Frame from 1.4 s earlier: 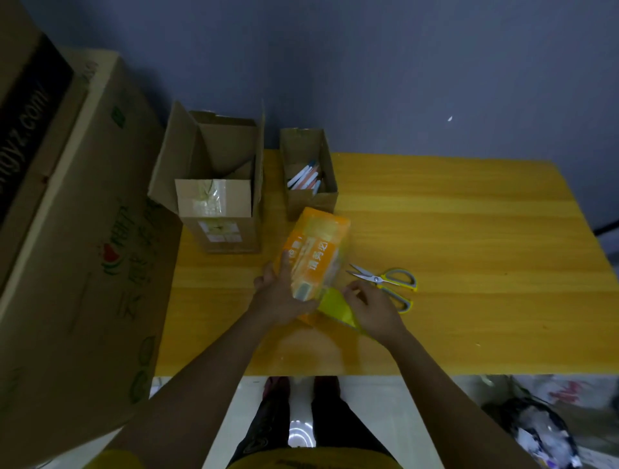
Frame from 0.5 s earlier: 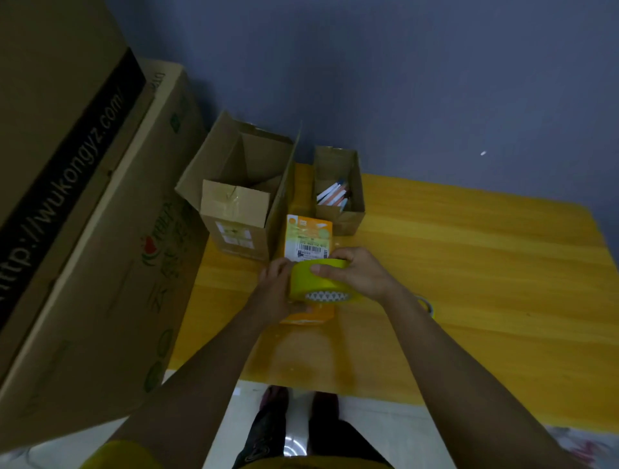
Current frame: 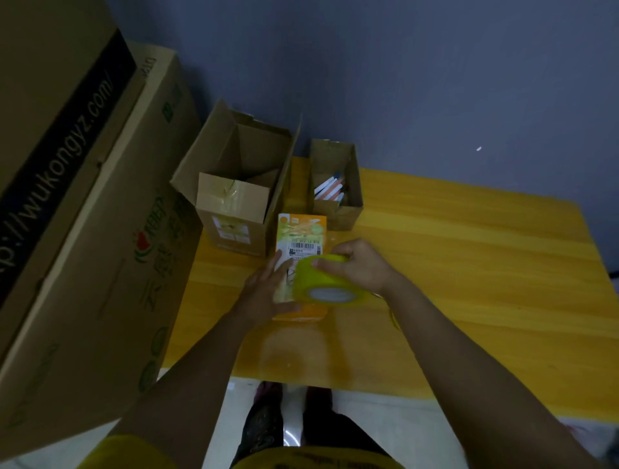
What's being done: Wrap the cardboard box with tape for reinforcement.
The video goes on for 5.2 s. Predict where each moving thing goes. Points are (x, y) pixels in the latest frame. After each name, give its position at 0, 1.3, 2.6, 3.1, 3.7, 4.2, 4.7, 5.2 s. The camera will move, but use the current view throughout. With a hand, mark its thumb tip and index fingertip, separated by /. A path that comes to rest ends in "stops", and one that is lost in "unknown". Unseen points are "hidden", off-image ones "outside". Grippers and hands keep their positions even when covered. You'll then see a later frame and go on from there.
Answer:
orange printed cardboard box: (300, 261) (309, 259) (310, 276) (315, 276) (316, 274) (316, 273) (314, 278) (296, 273)
yellow-green tape roll: (327, 279) (378, 312) (369, 300) (400, 307) (392, 297) (387, 295) (379, 310) (319, 298)
left hand: (307, 305)/(294, 256) (342, 263)/(289, 235) (308, 271)/(318, 256) (309, 276)/(317, 258) (311, 276)/(318, 258) (330, 265)/(283, 252) (316, 263)/(281, 252) (286, 288)/(297, 264)
right hand: (314, 261)/(331, 275) (344, 293)/(371, 286) (338, 278)/(371, 280) (360, 288)/(391, 295) (358, 282)/(385, 277) (344, 291)/(360, 270) (354, 295)/(370, 298) (303, 284)/(323, 299)

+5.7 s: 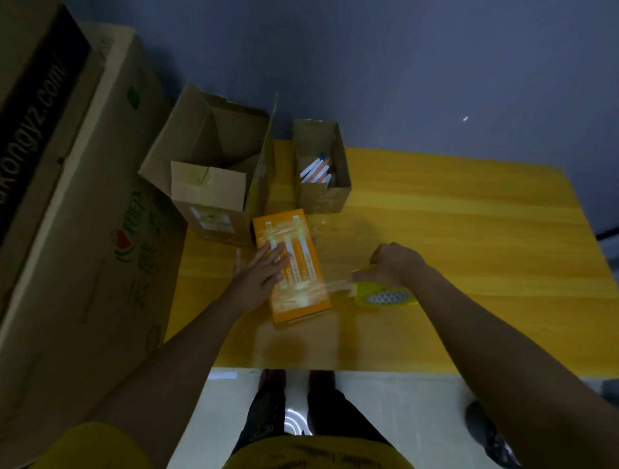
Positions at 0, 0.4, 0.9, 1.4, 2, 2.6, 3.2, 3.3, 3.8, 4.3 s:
orange printed cardboard box: (292, 266) (294, 265) (309, 261) (316, 264) (318, 269) (317, 255) (294, 278) (295, 276) (300, 275) (301, 274)
yellow-green tape roll: (385, 289) (363, 288) (380, 281) (356, 284) (415, 287) (403, 288) (345, 300) (342, 297) (397, 318) (390, 309)
left hand: (281, 271)/(288, 249) (295, 258)/(278, 243) (317, 251)/(279, 226) (313, 270)/(318, 250) (317, 277)/(319, 246) (354, 259)/(289, 242) (280, 279)/(279, 246) (288, 281)/(290, 253) (292, 276)/(295, 255) (300, 274)/(292, 252)
right hand: (343, 276)/(372, 269) (328, 278)/(353, 263) (360, 278)/(369, 274) (332, 273)/(348, 272) (374, 280)/(409, 276) (356, 283)/(366, 259) (340, 296)/(346, 295) (329, 286)/(342, 294) (358, 299)/(396, 303) (343, 296)/(367, 290)

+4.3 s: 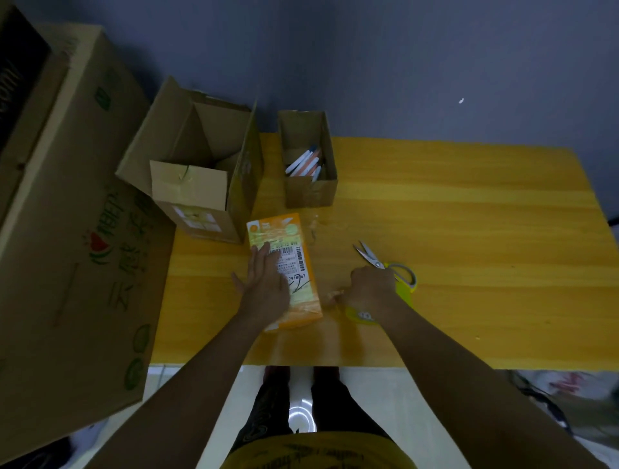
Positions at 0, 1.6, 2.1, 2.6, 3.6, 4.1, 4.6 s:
orange printed cardboard box: (285, 271) (294, 249) (292, 248) (290, 247) stops
yellow-green tape roll: (377, 305) (368, 309) (368, 309) (368, 309) (368, 309) (369, 314) (372, 320)
yellow and grey scissors: (384, 269) (390, 258) (370, 261) (354, 264) (385, 251) (388, 257) (388, 257)
left hand: (284, 271)/(276, 249) (322, 265)/(301, 226) (320, 290)/(303, 237) (320, 287)/(302, 236) (325, 280)/(324, 283) (334, 282)/(329, 291) (335, 284)/(335, 280)
right hand: (330, 292)/(356, 285) (379, 258)/(383, 240) unknown

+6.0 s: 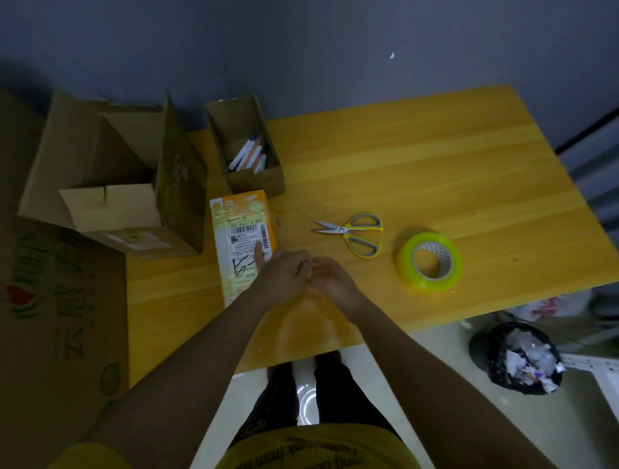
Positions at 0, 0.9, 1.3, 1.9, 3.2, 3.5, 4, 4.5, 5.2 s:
orange printed cardboard box: (245, 248) (252, 250) (252, 251) (276, 276) (275, 272) (277, 273) (294, 260) (283, 244) (283, 240)
left hand: (302, 257)/(307, 268) (285, 255)/(287, 237) (260, 239)/(255, 215) (271, 265)/(263, 251) (276, 254)/(251, 232) (278, 256)/(255, 230) (280, 252)/(250, 257) (294, 233)/(283, 198) (294, 232)/(282, 202)
right hand: (311, 283)/(311, 267) (317, 280)/(327, 270) (298, 248)/(297, 248) (315, 266)/(311, 251) (277, 250)/(256, 232) (267, 259)/(251, 241) (286, 204)/(287, 175) (295, 226)/(281, 205) (318, 285)/(315, 260)

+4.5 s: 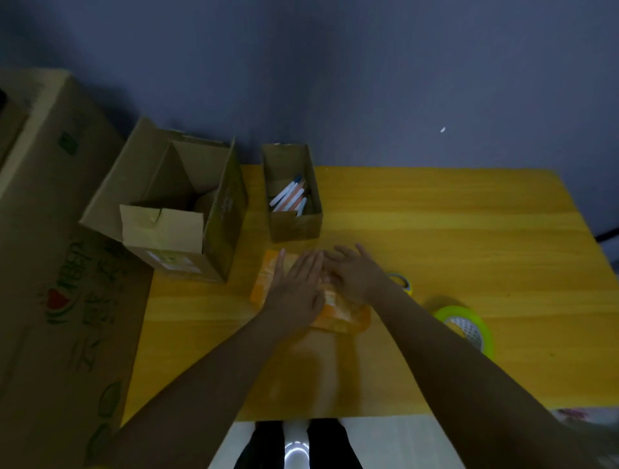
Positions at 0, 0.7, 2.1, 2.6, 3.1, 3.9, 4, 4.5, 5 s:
orange printed cardboard box: (311, 292) (313, 288) (313, 295) (311, 300) (311, 301) stops
left hand: (326, 284)/(321, 247) (325, 282)/(319, 250) (307, 271)/(305, 242) (296, 297)/(285, 265) (285, 282)/(262, 250) (301, 339)/(282, 269) (301, 337)/(283, 267) (301, 337)/(288, 270) (306, 336)/(287, 270)
right hand: (327, 276)/(316, 252) (341, 344)/(341, 315) (328, 282)/(351, 258) (326, 302)/(342, 275) (335, 301)/(356, 273) (314, 307)/(331, 278) (320, 323)/(338, 291) (313, 274)/(332, 264) (328, 282)/(351, 263)

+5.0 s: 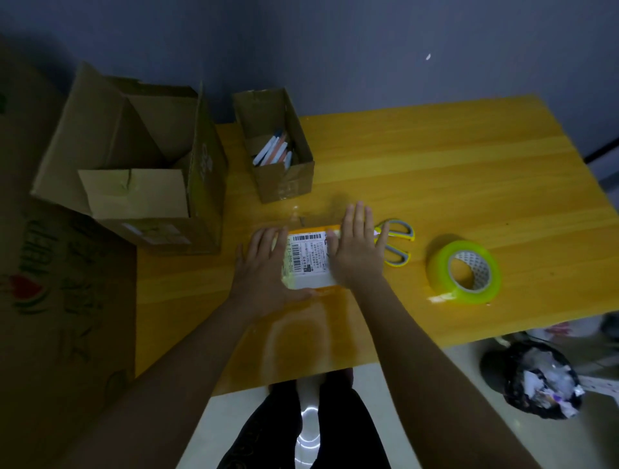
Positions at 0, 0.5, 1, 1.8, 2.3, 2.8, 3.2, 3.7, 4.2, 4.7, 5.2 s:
orange printed cardboard box: (313, 259) (312, 260) (318, 263) (317, 268) (317, 272) (316, 271) (313, 267) (319, 276) (302, 251) stops
left hand: (316, 291)/(284, 227) (317, 290)/(283, 225) (317, 293)/(287, 226) (307, 238)/(299, 224) (300, 256)/(290, 224) (295, 309)/(290, 286) (296, 246)/(289, 220) (298, 256)/(288, 238) (292, 278)/(278, 266) (303, 236)/(297, 211) (299, 236)/(295, 212)
right hand: (330, 232)/(352, 210) (325, 240)/(345, 211) (354, 322)/(353, 288) (324, 248)/(332, 232) (325, 248)/(331, 228) (323, 249)/(330, 224) (324, 252)/(339, 224) (363, 255)/(382, 243) (361, 279)/(362, 255) (315, 219)/(326, 194) (336, 274)/(338, 252)

